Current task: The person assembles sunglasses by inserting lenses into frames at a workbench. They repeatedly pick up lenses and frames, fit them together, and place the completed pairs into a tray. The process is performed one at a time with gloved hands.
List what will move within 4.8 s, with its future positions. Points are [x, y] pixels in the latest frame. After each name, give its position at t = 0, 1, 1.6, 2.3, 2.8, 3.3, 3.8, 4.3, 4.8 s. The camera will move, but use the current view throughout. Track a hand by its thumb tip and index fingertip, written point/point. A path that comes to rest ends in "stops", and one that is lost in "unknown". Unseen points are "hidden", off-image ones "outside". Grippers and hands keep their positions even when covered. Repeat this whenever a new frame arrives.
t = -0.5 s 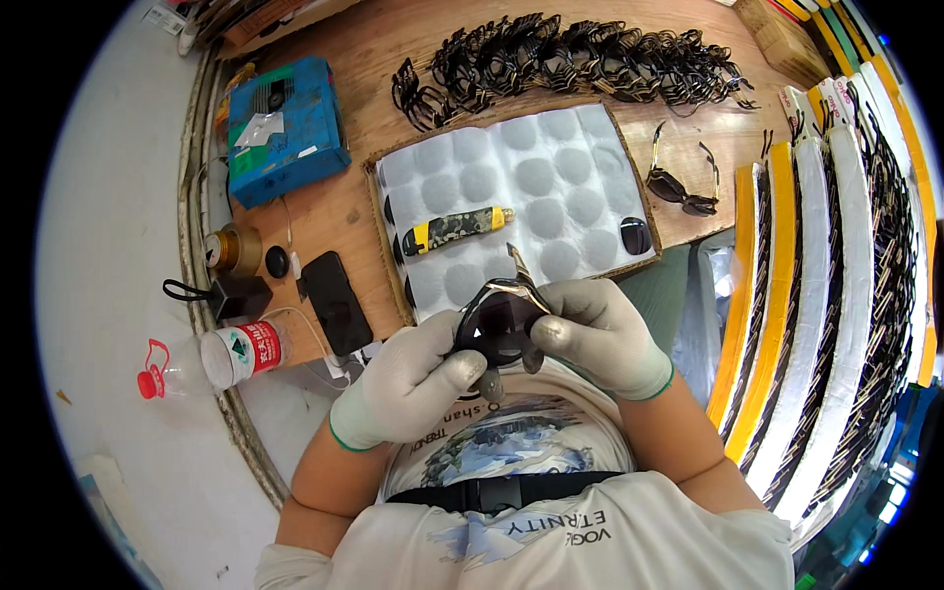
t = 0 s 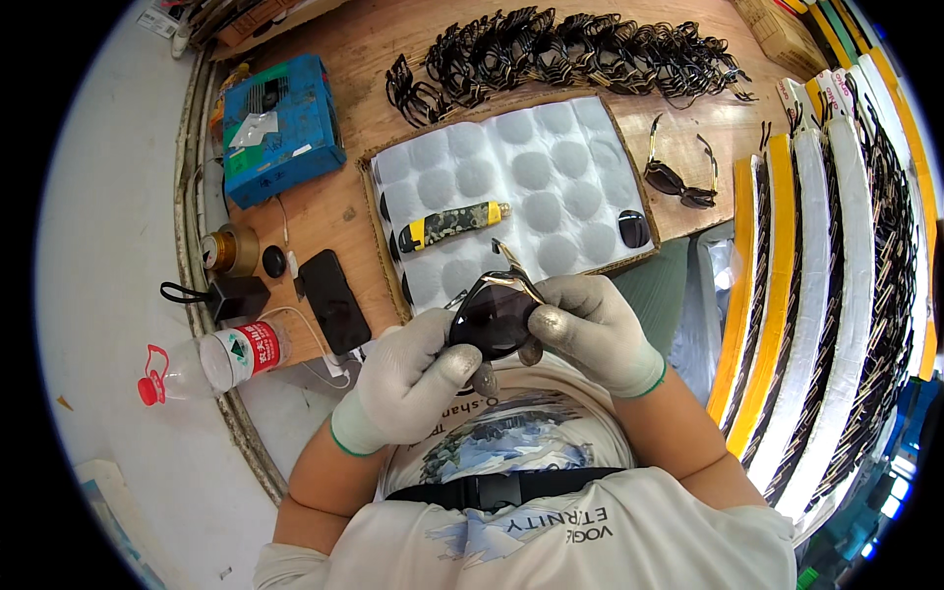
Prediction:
black and gold sunglasses: [496, 313] [497, 324] [516, 285] [760, 258] [595, 191] [466, 305] [442, 342] [464, 360] [461, 344]
dark sunglass lens: [633, 229] [633, 229] [633, 229] [634, 234] [540, 336] [462, 332] [448, 352] [472, 364] [467, 351]
left hand: [473, 352]/[489, 340] [465, 353]/[477, 340] [517, 327]/[504, 272] [623, 247]/[618, 218] [529, 355]/[518, 331] [441, 359]/[444, 341] [415, 361]/[434, 344] [449, 394]/[454, 379] [426, 368]/[447, 357]
right hand: [530, 317]/[517, 334] [521, 343]/[521, 357] [540, 325]/[536, 307] [756, 279]/[752, 241] [612, 236]/[597, 202] [483, 363]/[469, 335] [477, 368]/[462, 371] [498, 359]/[482, 372] [486, 370]/[468, 375]

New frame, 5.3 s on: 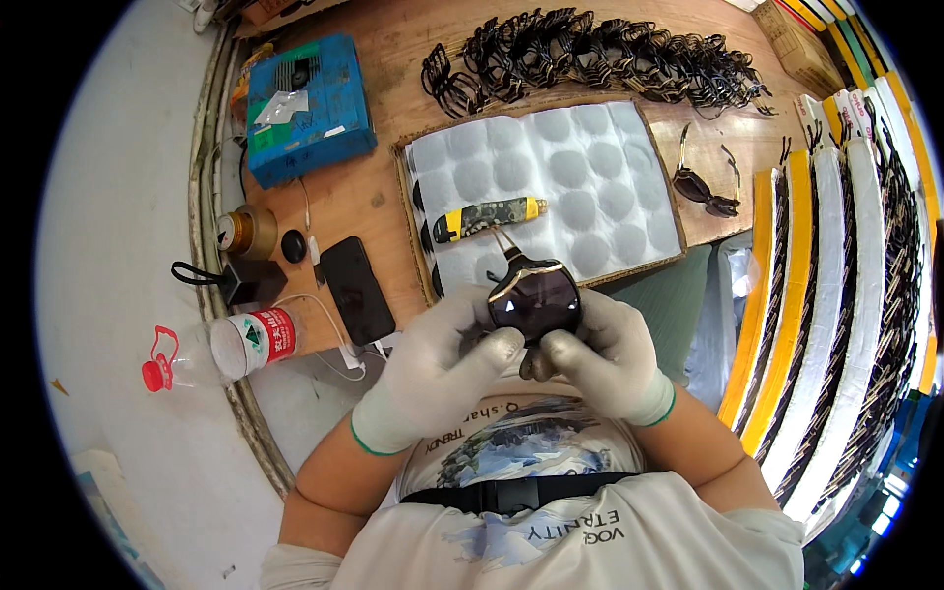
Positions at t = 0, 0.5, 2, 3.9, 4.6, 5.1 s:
black and gold sunglasses: [534, 295] [575, 311] [693, 188] [794, 521] stops
dark sunglass lens: [535, 304] [599, 312] hidden hidden hidden hidden
black and gold sunglasses: [706, 190] [706, 190] [682, 182] [823, 505] stops
left hand: [511, 330]/[513, 321] [554, 348]/[562, 300] [550, 336]/[562, 327] [660, 401]/[658, 393] [640, 377]/[643, 372] [625, 361]/[628, 359]
right hand: [547, 337]/[532, 332] [567, 357]/[546, 300] [687, 200]/[692, 193] [791, 529]/[803, 511] [829, 535]/[846, 534] [805, 529]/[835, 520]

